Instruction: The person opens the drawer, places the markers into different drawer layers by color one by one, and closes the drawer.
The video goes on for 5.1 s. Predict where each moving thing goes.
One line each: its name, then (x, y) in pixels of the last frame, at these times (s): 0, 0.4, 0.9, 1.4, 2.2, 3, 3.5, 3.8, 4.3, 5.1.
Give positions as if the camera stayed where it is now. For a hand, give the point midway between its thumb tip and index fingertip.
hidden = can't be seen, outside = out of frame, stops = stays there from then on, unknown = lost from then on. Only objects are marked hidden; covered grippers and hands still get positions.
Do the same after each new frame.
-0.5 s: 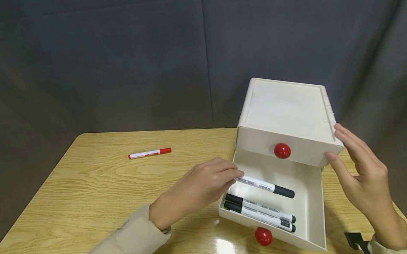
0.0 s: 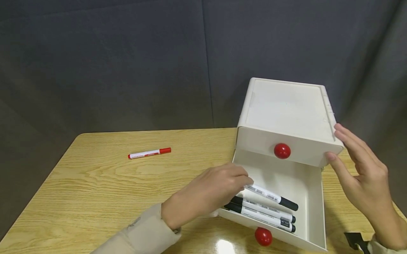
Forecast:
left hand: (243, 182) (241, 187) (240, 187) (249, 185) (248, 191) (250, 207) (259, 228) (264, 234) (264, 232) unknown

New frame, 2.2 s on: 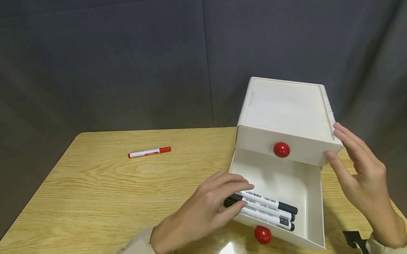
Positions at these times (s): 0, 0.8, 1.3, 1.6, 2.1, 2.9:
left hand: (247, 190) (250, 206) (258, 226) (263, 233) (263, 231) unknown

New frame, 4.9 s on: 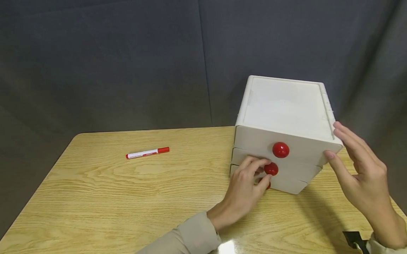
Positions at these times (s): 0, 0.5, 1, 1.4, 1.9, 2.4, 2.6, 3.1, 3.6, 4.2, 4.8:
left hand: (267, 167) (266, 168) (261, 172) (261, 176) (263, 180) (266, 183) (267, 183) (266, 187) (265, 191) (263, 192) (262, 193)

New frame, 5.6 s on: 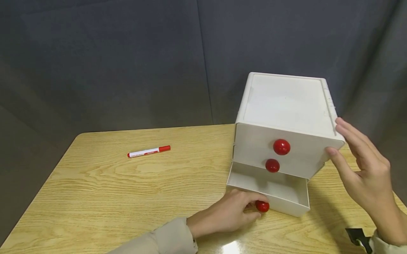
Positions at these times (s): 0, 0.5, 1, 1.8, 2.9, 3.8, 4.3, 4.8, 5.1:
white bottom drawer with red knob: (268, 189) (269, 191) (268, 191) (269, 197) (269, 201) stops
left hand: (262, 204) (261, 207) (263, 207) (262, 219) (259, 229) (246, 205) (234, 190) (218, 177) unknown

